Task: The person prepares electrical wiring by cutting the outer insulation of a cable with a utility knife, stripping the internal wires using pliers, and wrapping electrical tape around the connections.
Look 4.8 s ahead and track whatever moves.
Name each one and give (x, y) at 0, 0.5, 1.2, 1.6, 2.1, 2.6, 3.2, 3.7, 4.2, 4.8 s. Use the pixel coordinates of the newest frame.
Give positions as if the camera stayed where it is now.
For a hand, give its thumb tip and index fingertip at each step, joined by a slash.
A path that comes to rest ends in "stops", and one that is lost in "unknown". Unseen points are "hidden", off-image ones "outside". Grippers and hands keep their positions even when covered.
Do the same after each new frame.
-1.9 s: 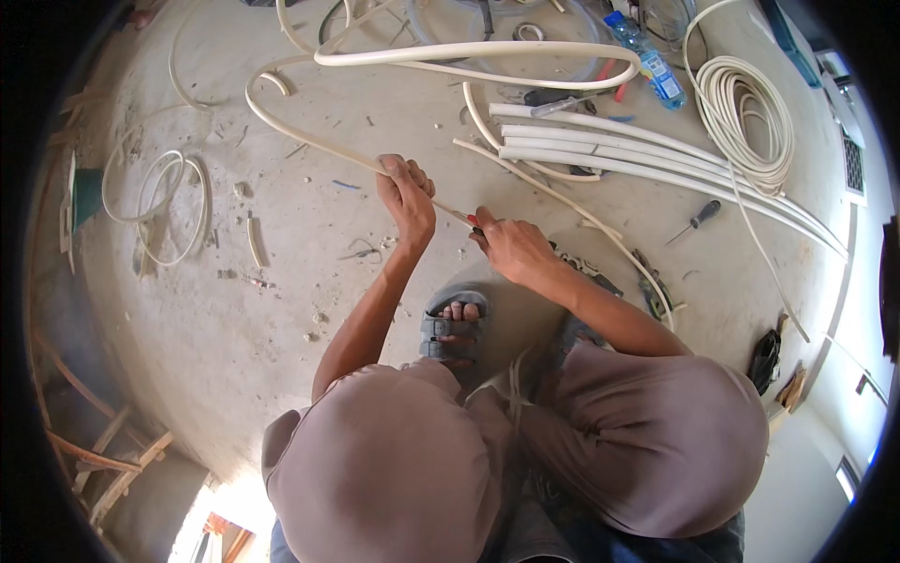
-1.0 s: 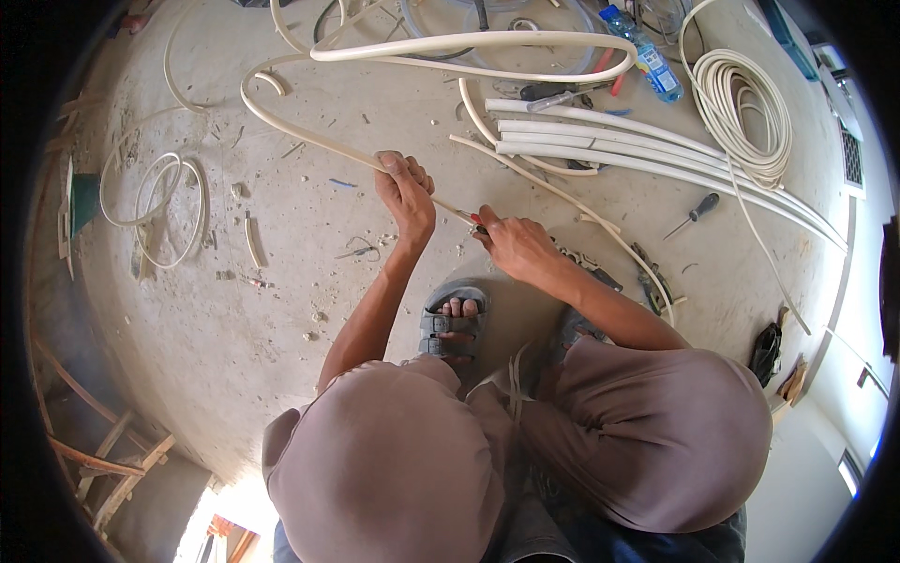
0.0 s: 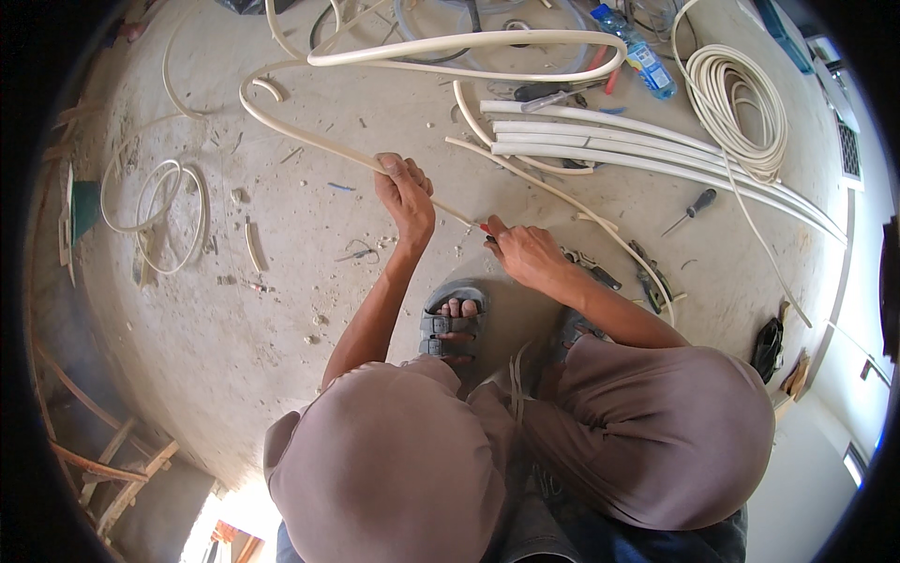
red utility knife: (487, 231) (492, 231) (517, 267) (528, 278) (517, 233) (501, 220) (507, 219) (512, 222) (518, 228) (526, 234)
long looping white cable: (298, 134) (297, 132) (373, 160) stops
white cable with plug: (593, 218) (593, 218) (593, 218) (641, 210) (641, 100) (627, 92) (628, 89) stops
left hand: (386, 156)/(403, 171) (384, 157)/(402, 172) (504, 209)/(500, 189) (543, 180)/(538, 172) (444, 136)/(454, 159) (448, 135)/(459, 160) (454, 135)/(464, 160) (456, 133)/(467, 157) (463, 133)/(472, 155) (468, 134)/(476, 153)
right hand: (492, 244)/(500, 231) (496, 247)/(505, 233) (512, 281)/(520, 264) (522, 293)/(530, 277) (514, 247)/(525, 234) (501, 234)/(511, 220) (508, 233)/(516, 219) (515, 238)/(520, 222) (522, 242)/(528, 228) (529, 250)/(537, 237)

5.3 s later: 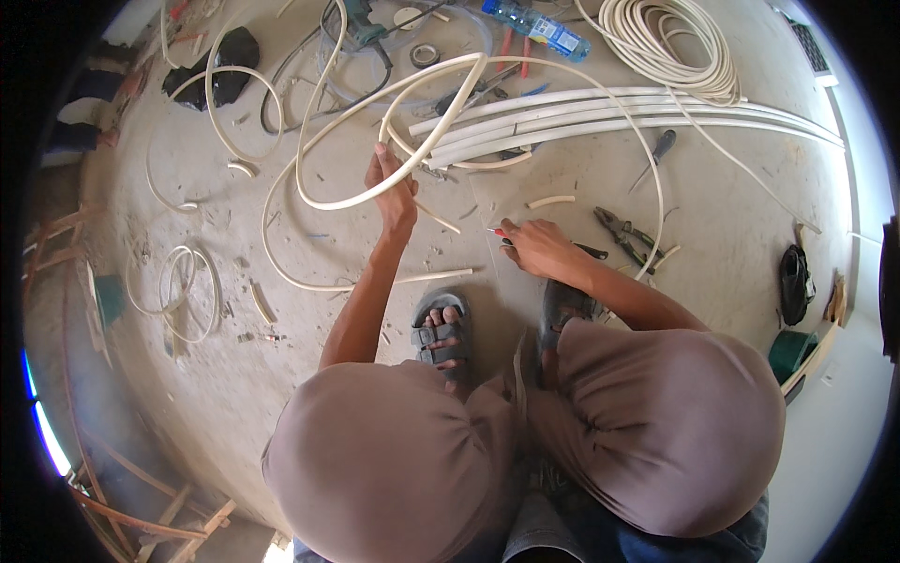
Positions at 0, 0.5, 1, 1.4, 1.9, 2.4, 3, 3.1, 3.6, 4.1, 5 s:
red utility knife: (501, 234) (537, 204) stops
white cable with plug: (551, 63) (563, 76) (576, 77) (592, 82) (590, 76) (593, 75) (614, 78) (616, 79) (615, 80) (620, 82) (598, 81)
left hand: (376, 144)/(394, 169) (391, 180)/(408, 207) (522, 234)/(517, 213) (547, 222)/(541, 222) (524, 208)/(510, 221) (461, 208)/(448, 229) (449, 205)/(437, 210) (453, 206)/(441, 213) (424, 226)/(404, 224) (433, 200)/(425, 199) (441, 271)/(420, 290)
right hand: (507, 247)/(512, 232) (492, 266)/(489, 279) (541, 235)/(538, 226) (556, 211)/(550, 208) (540, 203)/(523, 199) (489, 203)/(469, 208) (466, 206)/(452, 211) (467, 204)/(455, 212) (442, 209)/(430, 217) (439, 200)/(429, 215) (450, 282)/(466, 279)

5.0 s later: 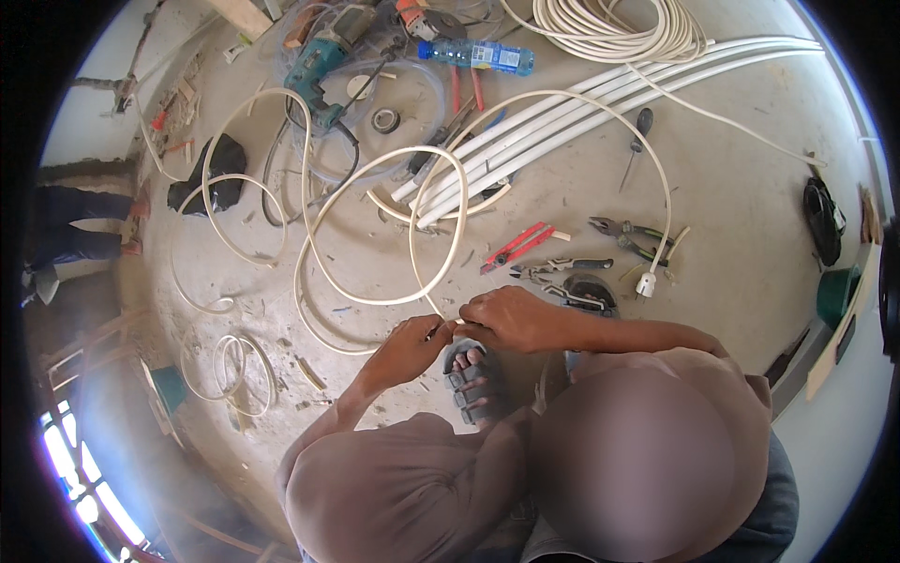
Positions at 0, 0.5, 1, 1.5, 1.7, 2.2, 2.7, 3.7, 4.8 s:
white cable with plug: (551, 93) (546, 92) (549, 93) (547, 90) (543, 91) (544, 91) (537, 88) (534, 85) (545, 94)
black and grey pliers: (557, 274) (557, 274) (549, 276) (584, 259) (587, 274) (573, 274) (566, 279) (567, 284) (534, 282)
left hand: (452, 321)/(440, 339) (463, 322)/(458, 331) (493, 328)/(489, 331) (534, 262)/(542, 266) (547, 262)/(550, 264) (555, 270)/(551, 270) (545, 278)/(540, 272) (553, 287)/(547, 279) (455, 329)/(450, 315)
right hand: (460, 331)/(477, 324) (500, 299)/(515, 294) (571, 298)/(576, 271) (598, 290)/(604, 293) (607, 309)/(605, 302) (596, 311)/(588, 298) (577, 302)/(581, 283) (583, 304)/(584, 289) (565, 304)/(564, 288)

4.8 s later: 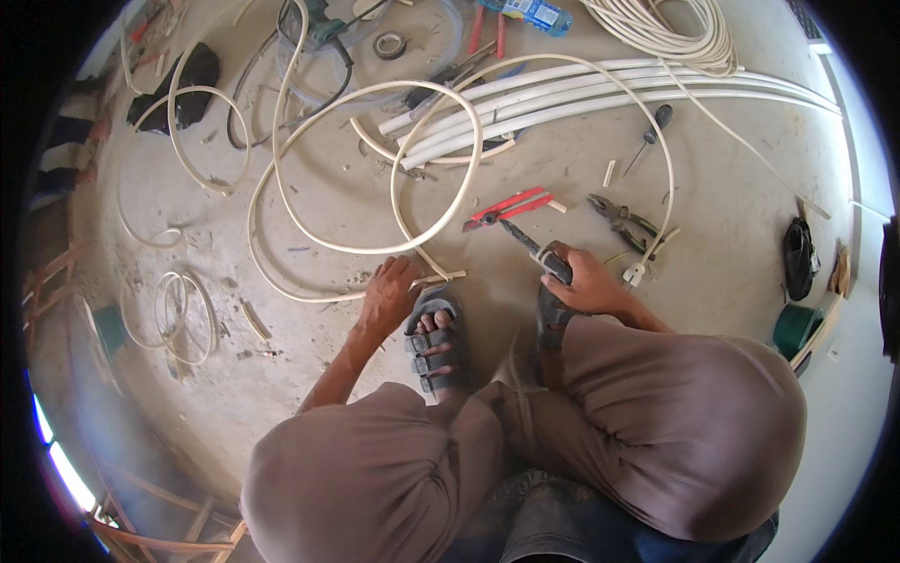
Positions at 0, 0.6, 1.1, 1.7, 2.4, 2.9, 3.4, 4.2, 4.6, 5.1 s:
long looping white cable: (304, 231) (317, 206) (281, 222) (292, 207) (290, 215) (297, 196) (298, 204) (312, 209) (320, 222) (323, 223)
black and grey pliers: (539, 252) (560, 210) (495, 143) (438, 170) (457, 182) (453, 161) (462, 157) (480, 196) (531, 247) (524, 259)
left hand: (419, 288)/(417, 272) (457, 284)/(441, 243) (401, 241)/(392, 243) (335, 233)/(358, 252) (383, 224)/(373, 225) (383, 228)/(378, 224) (342, 230)/(363, 269) (415, 254)/(409, 248) (477, 241)/(476, 243) (488, 255)/(478, 242)
right hand: (548, 278)/(548, 261) (508, 251)/(518, 225) (420, 223)/(429, 188) (385, 234)/(381, 201) (396, 226)/(405, 201) (403, 225)/(411, 204) (409, 205)/(425, 185) (472, 223)/(474, 213) (556, 280)/(540, 251) (536, 289)/(528, 245)

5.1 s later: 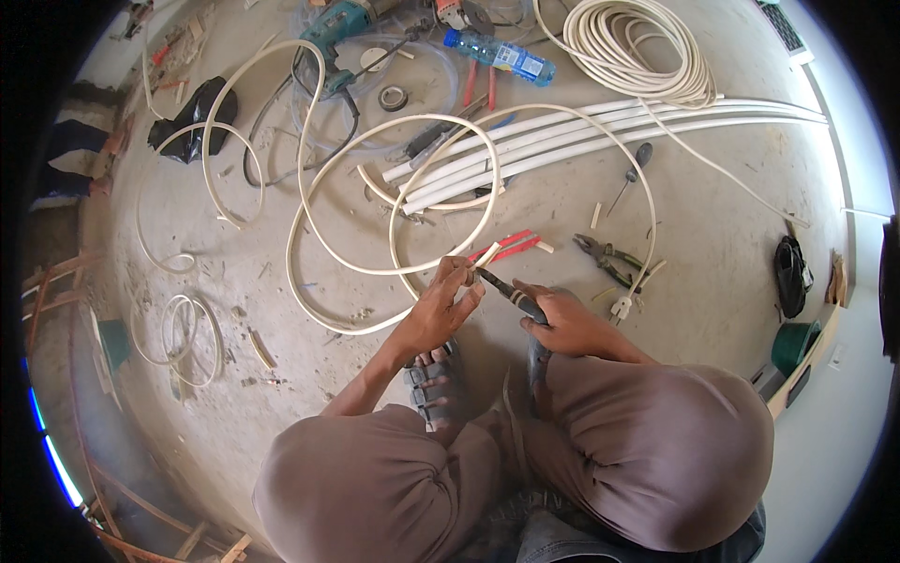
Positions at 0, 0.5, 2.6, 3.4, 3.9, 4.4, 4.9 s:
black and grey pliers: (513, 294) (503, 294) (541, 273) stops
left hand: (481, 291)/(472, 280) (467, 305)/(467, 284) (441, 313)/(448, 295) (423, 298)/(426, 285) (401, 299)/(405, 296) (426, 319)/(427, 312) (422, 309)/(418, 309)
right hand: (526, 323)/(518, 283) (512, 318)/(507, 290) (460, 327)/(445, 305) (463, 263)/(453, 266) (416, 264)/(419, 267) (429, 316)/(420, 314) (414, 273)/(427, 271)

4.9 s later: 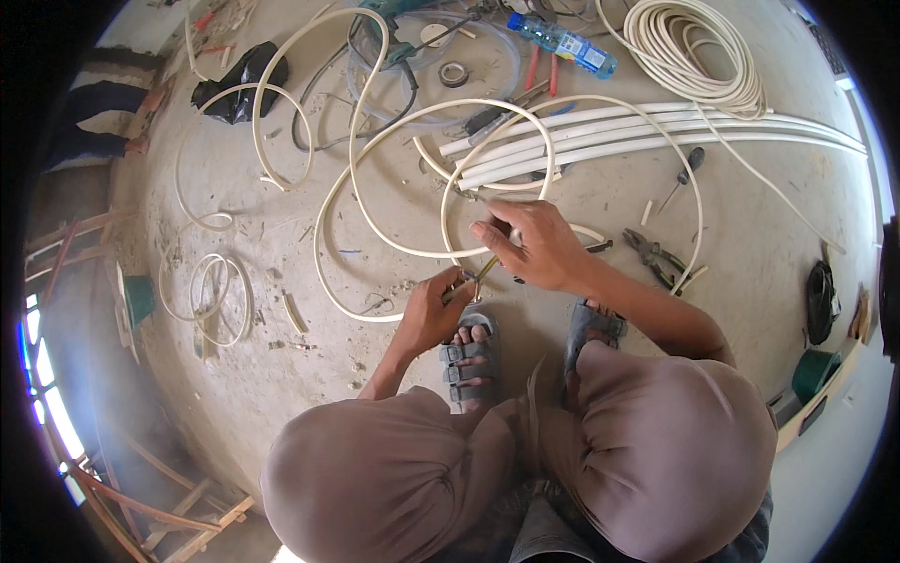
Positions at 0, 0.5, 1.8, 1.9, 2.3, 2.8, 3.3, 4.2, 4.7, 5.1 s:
long looping white cable: (381, 236) (381, 237) (391, 198) (407, 189) (386, 181) (360, 179) (372, 184) (384, 188) stops
white cable with plug: (584, 97) (584, 97) (645, 108) (681, 129) (725, 178) (659, 135) (685, 139) stops
left hand: (472, 285)/(467, 285) (468, 257)/(465, 258) (595, 250)/(582, 244) (625, 268)/(614, 251) (688, 256)/(683, 247) (663, 201)/(666, 208) (629, 225)/(618, 237) (599, 267)/(586, 260) (597, 263)/(581, 257) (596, 270)/(572, 259)
right hand: (472, 246)/(484, 246) (474, 270)/(489, 270) (620, 297)/(622, 292) (649, 309)/(652, 304) (726, 311)/(720, 311) (667, 253)/(683, 232) (659, 263)/(659, 267) (607, 251)/(615, 241) (634, 259)/(630, 253) (622, 257)/(616, 243)

